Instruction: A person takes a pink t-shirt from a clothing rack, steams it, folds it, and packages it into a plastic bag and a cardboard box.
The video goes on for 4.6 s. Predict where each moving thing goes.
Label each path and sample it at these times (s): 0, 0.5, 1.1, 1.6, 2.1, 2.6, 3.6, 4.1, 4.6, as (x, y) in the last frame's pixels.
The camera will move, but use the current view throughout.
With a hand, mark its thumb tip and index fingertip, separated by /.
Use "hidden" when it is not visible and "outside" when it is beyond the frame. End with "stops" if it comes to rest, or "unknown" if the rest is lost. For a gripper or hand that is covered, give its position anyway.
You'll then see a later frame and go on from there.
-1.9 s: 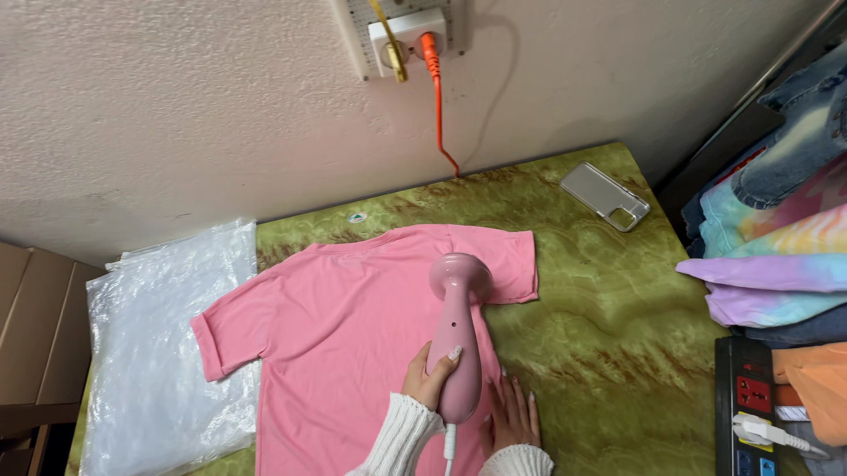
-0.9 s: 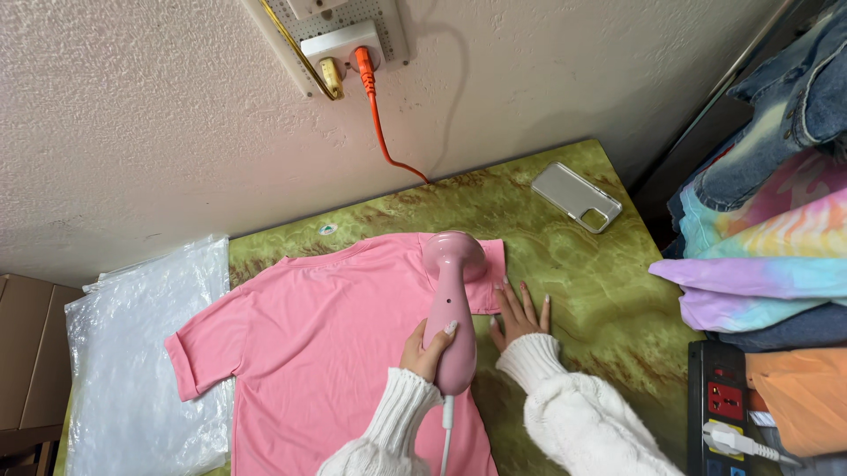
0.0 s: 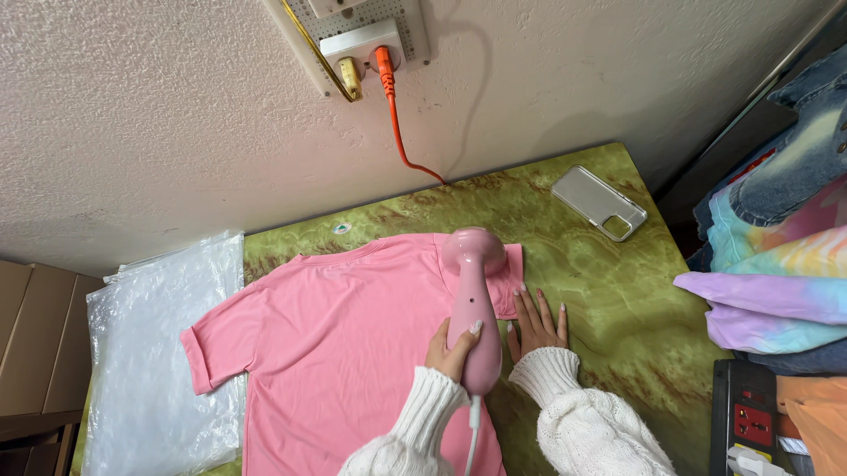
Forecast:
pink handheld garment steamer: (474, 307) (470, 309) (470, 316) (462, 346) (403, 330) (403, 404) (348, 408) outside (314, 465)
left hand: (475, 327)/(474, 320) (470, 329)/(469, 325) (473, 334)/(470, 327) (463, 363)/(466, 362) (407, 345)/(412, 341) (405, 427)/(409, 415) (357, 422)/(366, 407) outside (328, 465)/(349, 451)
right hand: (513, 327)/(515, 291) (514, 328)/(516, 291) (514, 329)/(517, 288) (514, 327)/(517, 288) (516, 325)/(520, 287) (517, 327)/(510, 289) (472, 425)/(475, 379) (467, 427)/(483, 382) outside/(508, 442)

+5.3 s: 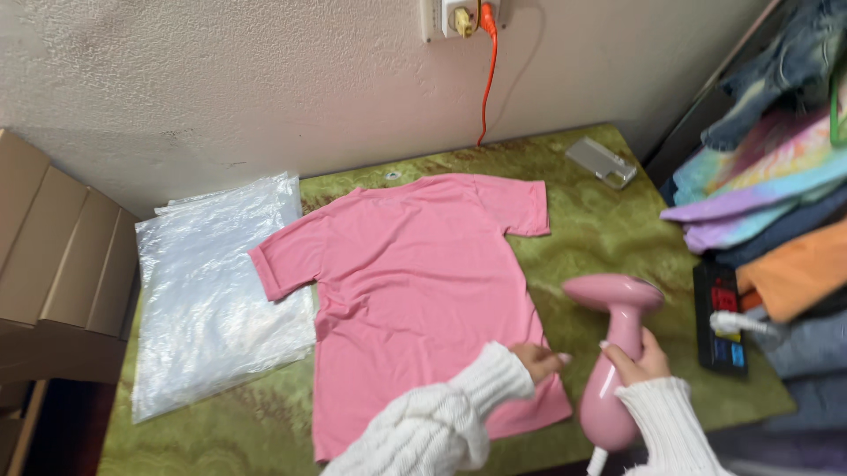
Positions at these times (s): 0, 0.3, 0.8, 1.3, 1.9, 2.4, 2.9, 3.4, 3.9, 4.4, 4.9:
pink t-shirt: (418, 299) (418, 299) (421, 284) (378, 338) (397, 339) (370, 424) outside outside outside outside outside
pink handheld garment steamer: (619, 354) (652, 323) (635, 298) (650, 275) (657, 302) stops
left hand: (569, 357)/(552, 365) (548, 272)/(541, 267) (490, 217)/(488, 216) (322, 366)/(294, 365) (354, 295)/(353, 291) (286, 378)/(301, 364) outside outside outside outside outside
right hand: (605, 345)/(626, 328) (633, 320)/(658, 305) (618, 313)/(649, 289) (633, 303)/(665, 259) (467, 316)/(466, 279) (371, 354)/(373, 322) (526, 406)/(529, 392) (617, 373)/(606, 371) (626, 331)/(620, 327) outside/(593, 459) (593, 436)/(588, 434)

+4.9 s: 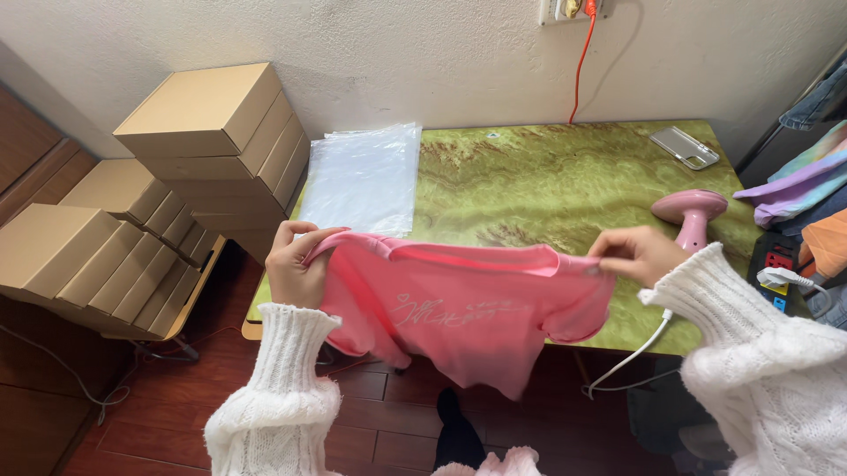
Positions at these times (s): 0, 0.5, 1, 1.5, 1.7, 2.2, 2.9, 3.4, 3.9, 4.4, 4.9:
pink t-shirt: (463, 311) (444, 327) (467, 323) (508, 287) (506, 281) (500, 210) (492, 222) (492, 233) (491, 224) stops
left hand: (335, 237)/(341, 229) (346, 221)/(356, 213) (339, 240)/(343, 236) (350, 249)/(360, 251) (377, 222)/(363, 252) (393, 138)/(378, 143) (422, 156)/(407, 164) (397, 197)/(391, 203) (379, 200)/(372, 200) (457, 172)/(453, 156) (471, 193)/(461, 167)
right hand: (591, 265)/(588, 264) (556, 369)/(547, 359) (577, 284)/(582, 278) (670, 222)/(643, 214) (690, 215)/(674, 213) (616, 130)/(620, 139) (558, 151)/(575, 155) (586, 192)/(589, 193) (598, 203)/(613, 192) (508, 174)/(519, 158) (501, 196)/(512, 177)

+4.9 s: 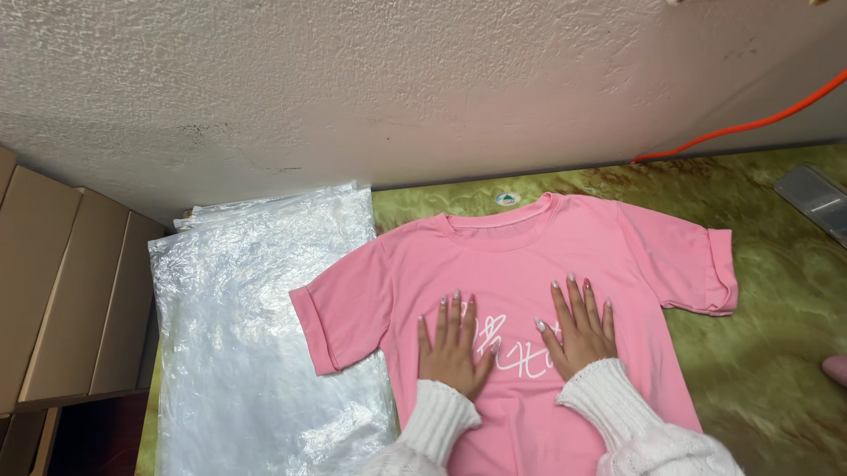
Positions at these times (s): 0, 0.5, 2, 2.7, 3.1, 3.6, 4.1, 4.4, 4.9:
pink t-shirt: (521, 364) (521, 364) (543, 383) (522, 374) stops
pink handheld garment steamer: (836, 370) (836, 370) (836, 370) (836, 370) (836, 370) (836, 370) (836, 370) (836, 370) outside
left hand: (497, 343)/(472, 297) (487, 410)/(455, 369) outside outside (448, 407)/(428, 361) (497, 331)/(470, 287) (470, 336)/(445, 297) (466, 447)/(447, 407) outside
right hand: (542, 326)/(554, 284) (616, 385)/(643, 344) outside outside (580, 371)/(605, 326) (519, 311)/(533, 275) (618, 316)/(628, 280) outside outside

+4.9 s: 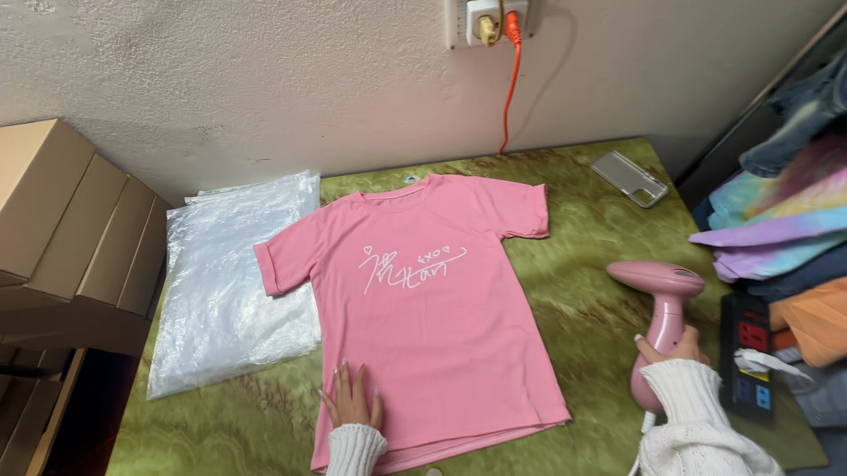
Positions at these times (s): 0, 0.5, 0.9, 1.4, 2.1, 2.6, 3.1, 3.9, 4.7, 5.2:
pink handheld garment steamer: (662, 328) (568, 337) (514, 300) (505, 261) (513, 318) (510, 331) (502, 272) (474, 264) (438, 261) (447, 309)
left hand: (378, 386)/(362, 358) (351, 397)/(348, 366) (345, 402)/(337, 361) (347, 375)/(339, 354) (431, 221)/(452, 210) (454, 211)/(466, 189) (356, 323)/(348, 307) (336, 383)/(335, 342) (327, 378)/(332, 341) (332, 380)/(339, 349)
right hand: (635, 337)/(680, 331) (543, 357)/(572, 328) (469, 313)/(499, 289) (453, 271)/(483, 248) (459, 314)/(494, 290) (463, 310)/(492, 285) (461, 269)/(487, 245) (426, 278)/(460, 254) (388, 282)/(412, 256) (391, 320)/(414, 295)

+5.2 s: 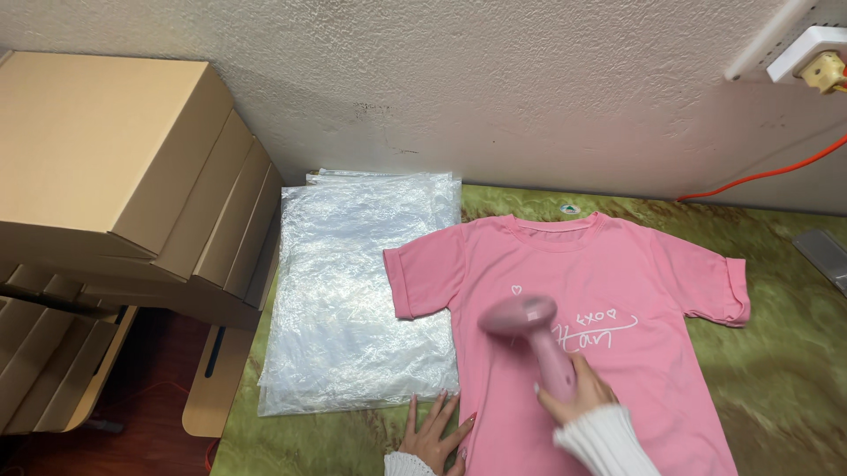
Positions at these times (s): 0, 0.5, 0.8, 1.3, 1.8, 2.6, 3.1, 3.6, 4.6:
pink handheld garment steamer: (545, 352) (556, 350) (552, 338) (527, 306) (465, 283) (458, 269) (467, 308) (475, 313) (596, 427)
right hand: (539, 387)/(562, 359) (548, 392)/(573, 356) (543, 377)/(567, 350) (522, 345)/(541, 317) (465, 318)/(484, 288) (453, 303)/(474, 274) (464, 342)/(483, 310) (474, 350)/(490, 314) (581, 467)/(615, 431)

